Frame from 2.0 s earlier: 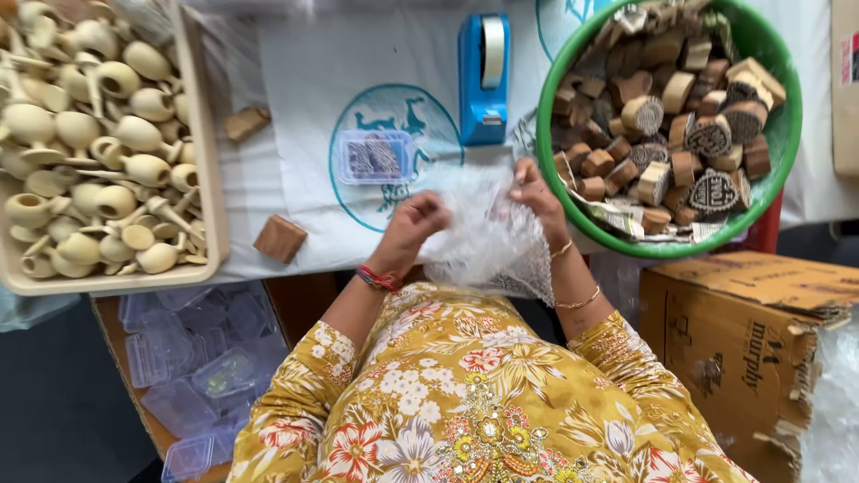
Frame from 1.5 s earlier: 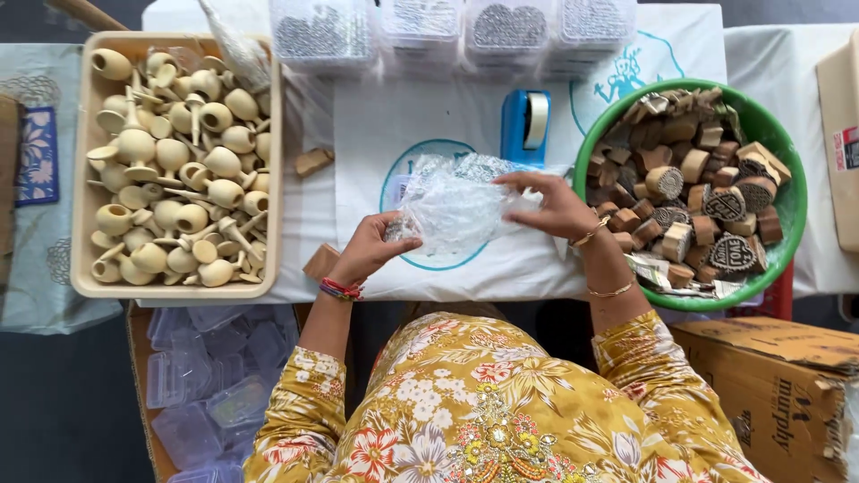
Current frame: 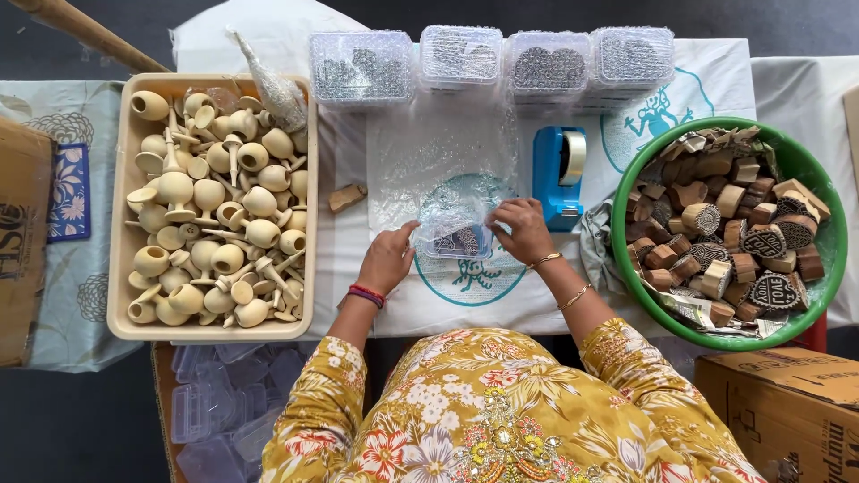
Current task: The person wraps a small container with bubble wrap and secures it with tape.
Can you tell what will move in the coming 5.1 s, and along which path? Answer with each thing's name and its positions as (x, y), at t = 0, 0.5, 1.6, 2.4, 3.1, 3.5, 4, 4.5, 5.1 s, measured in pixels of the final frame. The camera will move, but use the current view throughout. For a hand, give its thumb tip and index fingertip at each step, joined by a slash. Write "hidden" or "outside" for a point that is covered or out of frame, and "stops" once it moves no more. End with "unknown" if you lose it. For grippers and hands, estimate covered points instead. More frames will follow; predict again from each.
small clear plastic container: (454, 240) (454, 240) (484, 266) (449, 206) (466, 222) (458, 213) (457, 204) stops
left hand: (413, 250)/(418, 224) (403, 260)/(408, 256) (425, 242)/(459, 218) (433, 252)/(443, 235) (428, 259)/(392, 213) (433, 264)/(387, 220) (429, 261)/(392, 207) (425, 260)/(394, 210) (400, 266)/(406, 252)
right hand: (488, 230)/(489, 223) (515, 230)/(514, 229) (503, 292)/(496, 251) (473, 206)/(466, 204) (489, 225)/(480, 225) (481, 193)/(473, 214) (498, 162)/(508, 162) (486, 110)/(495, 120) (494, 247)/(489, 235)

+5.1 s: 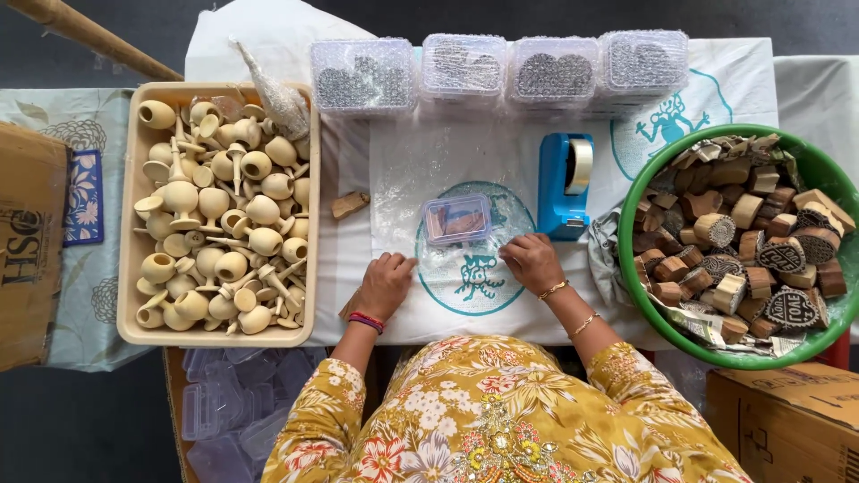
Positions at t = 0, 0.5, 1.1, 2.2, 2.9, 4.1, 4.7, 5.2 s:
small clear plastic container: (458, 219) (458, 219) (468, 229) (470, 211) (467, 222) (479, 207) (488, 206) (481, 211)
bubble wrap sheet: (446, 195) (454, 199) (453, 195) (455, 190) (453, 188) stops
left hand: (409, 274)/(415, 262) (415, 282)/(406, 278) (427, 278)/(407, 214) (425, 284)/(393, 212) (408, 264)/(417, 214) (418, 252)/(435, 221) (452, 258)/(432, 215) (462, 244)/(444, 215)
right hand: (503, 257)/(499, 246) (498, 280)/(497, 272) (482, 257)/(476, 203) (478, 239)/(472, 190) (482, 235)/(458, 180) (487, 237)/(502, 181) (500, 222)/(510, 209) (493, 230)/(496, 220)

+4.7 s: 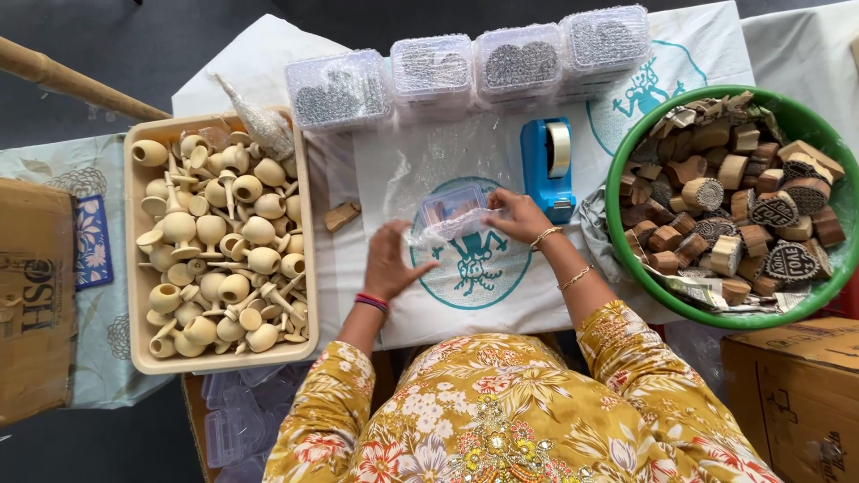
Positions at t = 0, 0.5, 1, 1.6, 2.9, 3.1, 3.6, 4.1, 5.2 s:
small clear plastic container: (455, 211) (450, 217) (449, 217) (452, 216) (457, 233) (455, 238) (446, 236) (442, 230) (444, 221)
left hand: (436, 264)/(410, 223) (447, 248)/(424, 221) (387, 233)/(387, 231) (384, 216)/(374, 215) (440, 225)/(429, 223) (439, 228)/(430, 224) (433, 221)/(421, 213) (432, 184)/(430, 148) (440, 179)/(436, 175)
right hand: (481, 221)/(491, 207) (475, 230)/(478, 219) (472, 208)/(480, 201) (477, 202)/(483, 200) (479, 212)/(484, 209) (476, 212)/(486, 206) (453, 254)/(449, 219) (451, 252)/(447, 215) (448, 242)/(446, 206)

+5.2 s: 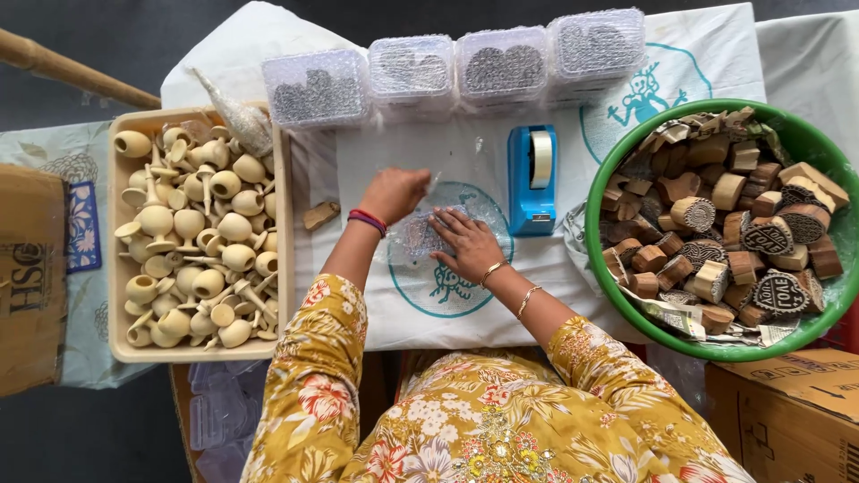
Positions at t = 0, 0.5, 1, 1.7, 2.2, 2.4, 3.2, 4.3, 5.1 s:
small clear plastic container: (427, 233) (427, 233) (420, 235) (432, 238) (439, 241) (434, 242) (444, 238) (430, 242) (436, 240)
bubble wrap sheet: (427, 212) (422, 214) (413, 215) (417, 215) (425, 224) (428, 224) (444, 235) (424, 236) (435, 236)
left hand: (425, 190)/(421, 186) (407, 222)/(395, 200) (352, 246)/(330, 237) (417, 236)/(423, 221) (419, 239)/(420, 223) (418, 239)/(415, 229) (409, 237)/(412, 239) (375, 256)/(358, 244) (420, 266)/(410, 251)
right hand: (430, 256)/(430, 218) (430, 257)/(428, 220) (428, 256)/(427, 219) (434, 217)/(427, 199) (431, 199)/(429, 196) (440, 247)/(427, 246) (453, 267)/(439, 260) (450, 265)/(440, 259) (451, 269)/(432, 264)

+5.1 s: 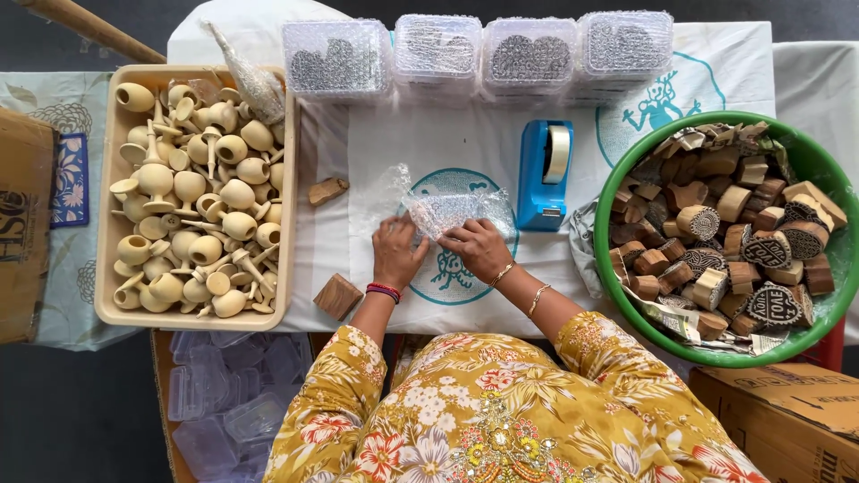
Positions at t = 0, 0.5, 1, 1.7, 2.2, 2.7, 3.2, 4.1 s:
small clear plastic container: (444, 215) (442, 213) (445, 211) (439, 194) (444, 188) (450, 186) (449, 185) (461, 185)
bubble wrap sheet: (444, 211) (439, 211) (445, 209) (439, 192) (441, 186) (445, 183) (444, 182) (455, 182)
left hand: (426, 239)/(417, 224) (420, 239)/(430, 230) (422, 240)/(428, 237) (428, 212)/(422, 192) (424, 201)/(432, 179) (425, 199)/(432, 180) (423, 202)/(432, 181) (433, 202)/(443, 179)
right hand: (458, 244)/(439, 239) (461, 239)/(453, 221) (467, 239)/(462, 236) (458, 186)/(458, 184) (458, 194)/(458, 183) (567, 196)/(571, 191) (553, 192)/(560, 194) (569, 205)/(569, 205)

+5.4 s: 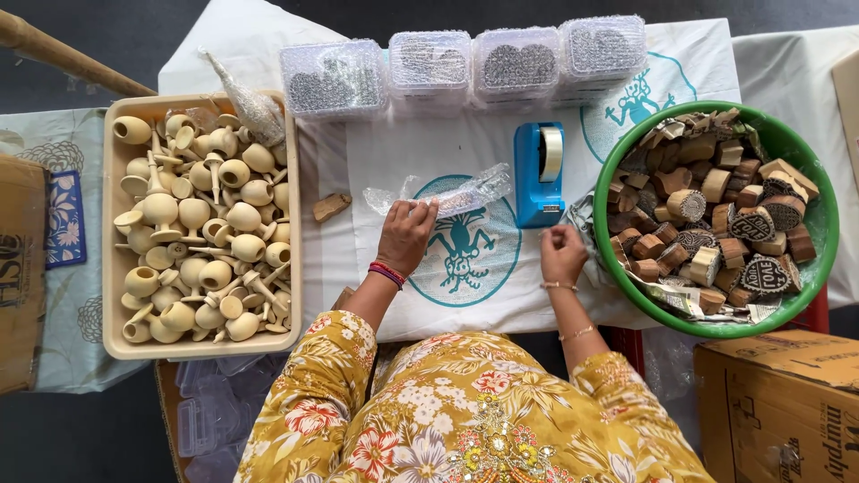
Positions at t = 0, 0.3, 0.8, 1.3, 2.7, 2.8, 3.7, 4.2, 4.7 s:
strip of clear tape: (552, 228) (471, 206) (455, 197) (456, 201) hidden hidden hidden hidden hidden
left hand: (424, 221)/(435, 198) (425, 224)/(436, 201) (424, 223)/(432, 201) (425, 223)/(434, 202) (434, 223)/(429, 201) (434, 223)/(429, 202) (427, 229)/(418, 207) stops
right hand: (546, 229)/(549, 231) (467, 208)/(471, 208) (450, 194)/(469, 185) (457, 202)/(468, 187) (459, 222)/(448, 191) (459, 217)/(450, 191) (441, 214)/(429, 193) (530, 191)/(538, 177) (553, 201)/(558, 204)

